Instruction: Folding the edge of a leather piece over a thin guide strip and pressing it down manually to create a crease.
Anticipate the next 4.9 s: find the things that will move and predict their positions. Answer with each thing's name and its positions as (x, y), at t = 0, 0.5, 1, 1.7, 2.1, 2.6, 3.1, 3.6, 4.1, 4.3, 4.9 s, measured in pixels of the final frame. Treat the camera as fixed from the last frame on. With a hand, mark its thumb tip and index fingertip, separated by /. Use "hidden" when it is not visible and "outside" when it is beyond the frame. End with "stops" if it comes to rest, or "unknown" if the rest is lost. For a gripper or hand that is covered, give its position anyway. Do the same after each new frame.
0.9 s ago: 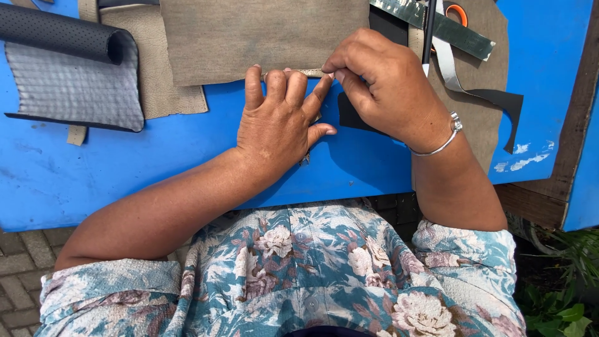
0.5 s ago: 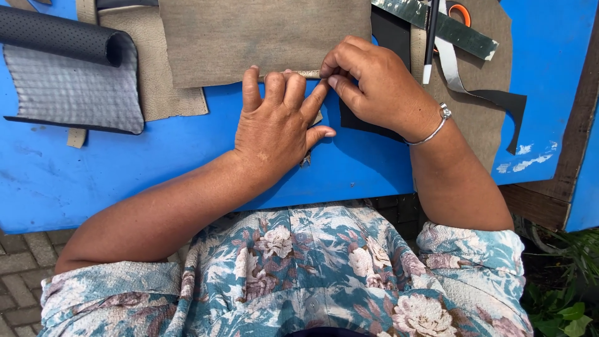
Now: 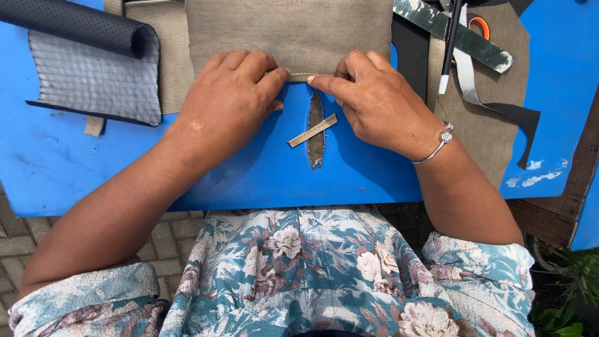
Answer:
left hand: (278, 105)/(285, 70) (253, 88)/(243, 77) (225, 81)/(215, 74) (221, 64)/(211, 60) (244, 91)/(255, 73) (268, 79)/(256, 75) (269, 67)/(264, 71) (266, 61)/(272, 64) (272, 64)/(266, 59) (267, 60)/(274, 57) (283, 71)/(282, 71)
right hand: (336, 93)/(312, 79) (341, 90)/(290, 75) (337, 90)/(284, 74) (338, 89)/(285, 72) (336, 89)/(287, 73) (320, 84)/(313, 71) (326, 73)/(315, 70) (319, 71)/(318, 70) (316, 64)/(316, 68) (322, 63)/(309, 63) (331, 70)/(322, 67)

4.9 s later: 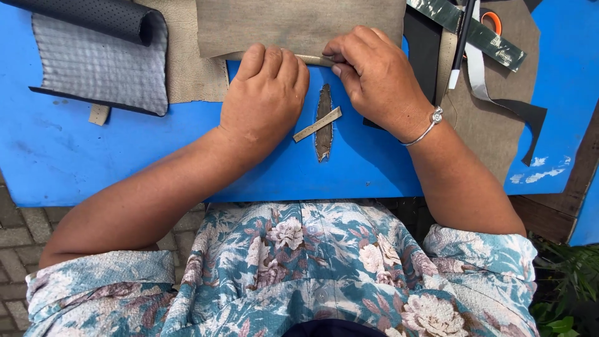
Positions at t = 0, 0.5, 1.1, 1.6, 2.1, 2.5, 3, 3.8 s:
left hand: (290, 62)/(289, 62) (303, 87)/(326, 58) (303, 86)/(326, 56) (318, 91)/(339, 56) (318, 90)/(340, 55) (320, 89)/(351, 59) stops
right hand: (339, 62)/(330, 58) (342, 56)/(340, 56) (367, 57)/(360, 57) (373, 67)/(369, 58) (378, 58)/(378, 56) (385, 63)/(384, 52) (394, 54)/(392, 52) (357, 67)/(350, 54)

